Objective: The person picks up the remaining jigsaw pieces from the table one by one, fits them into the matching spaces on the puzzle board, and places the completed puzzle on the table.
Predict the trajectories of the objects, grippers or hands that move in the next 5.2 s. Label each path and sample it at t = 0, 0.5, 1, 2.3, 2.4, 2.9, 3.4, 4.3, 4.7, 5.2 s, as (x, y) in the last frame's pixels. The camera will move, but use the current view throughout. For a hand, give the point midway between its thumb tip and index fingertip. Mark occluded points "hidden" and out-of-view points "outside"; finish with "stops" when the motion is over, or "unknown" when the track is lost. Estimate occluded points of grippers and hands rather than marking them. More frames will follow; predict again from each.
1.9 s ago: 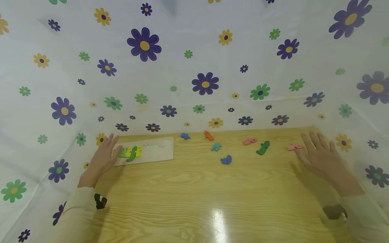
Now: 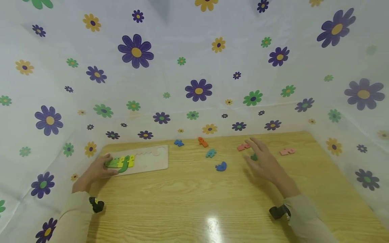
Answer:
wooden crocodile puzzle board: (137, 160) (141, 165) (146, 169) (168, 178) (170, 178) (172, 178) (178, 178) (190, 179) stops
left hand: (120, 164) (122, 168) (127, 172) (147, 178) (148, 178) (151, 178) (155, 178) (168, 178) stops
right hand: (246, 148) (242, 147) (238, 145) (227, 142) (226, 142) (218, 143) (212, 141) (212, 140) (208, 140) (205, 141)

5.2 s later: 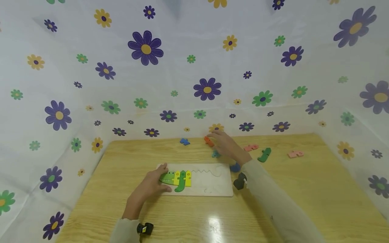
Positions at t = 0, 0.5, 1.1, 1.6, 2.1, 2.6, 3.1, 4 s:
orange puzzle piece: (209, 142) (209, 142) (209, 141) (209, 142) (209, 142) (212, 141) (217, 141) (227, 143)
right hand: (211, 141) (210, 141) (210, 143) (209, 145) (209, 147) (211, 144) (216, 144) (225, 146)

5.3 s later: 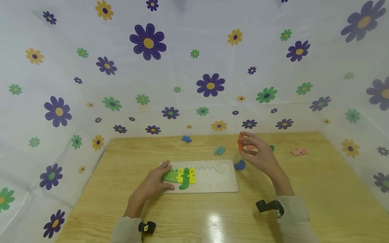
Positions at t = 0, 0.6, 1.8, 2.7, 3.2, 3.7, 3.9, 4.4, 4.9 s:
orange puzzle piece: (241, 142) (240, 143) (239, 144) (232, 146) (228, 147) (224, 148) (220, 150) (217, 152) (214, 154)
right hand: (239, 147) (238, 147) (237, 149) (230, 152) (227, 154) (222, 154) (220, 156) (216, 158) (213, 159)

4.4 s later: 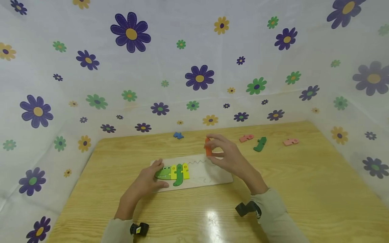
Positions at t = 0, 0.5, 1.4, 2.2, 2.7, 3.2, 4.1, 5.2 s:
orange puzzle piece: (208, 147) (206, 149) (201, 154) (197, 157) (195, 159) (194, 162) (192, 167) (192, 169)
right hand: (208, 153) (206, 154) (200, 159) (197, 161) (195, 164) (194, 166) (192, 171) (191, 173)

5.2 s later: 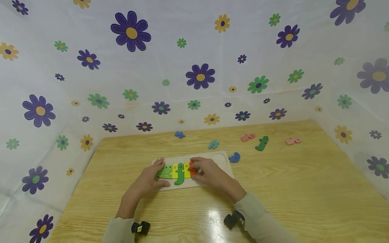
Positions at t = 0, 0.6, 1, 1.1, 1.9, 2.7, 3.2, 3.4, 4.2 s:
right hand: (192, 172) (190, 171) (192, 171) (192, 171) (196, 169) (210, 152) (220, 146) (223, 142) (238, 132)

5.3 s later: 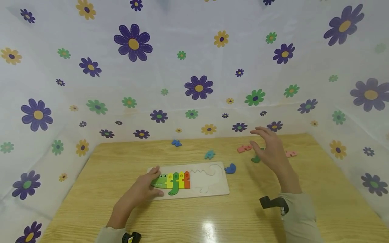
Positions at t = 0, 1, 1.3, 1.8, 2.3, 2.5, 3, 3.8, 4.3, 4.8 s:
right hand: (249, 137) (266, 139) (271, 139) (275, 140) (284, 141) (285, 143) (287, 146) (282, 149) stops

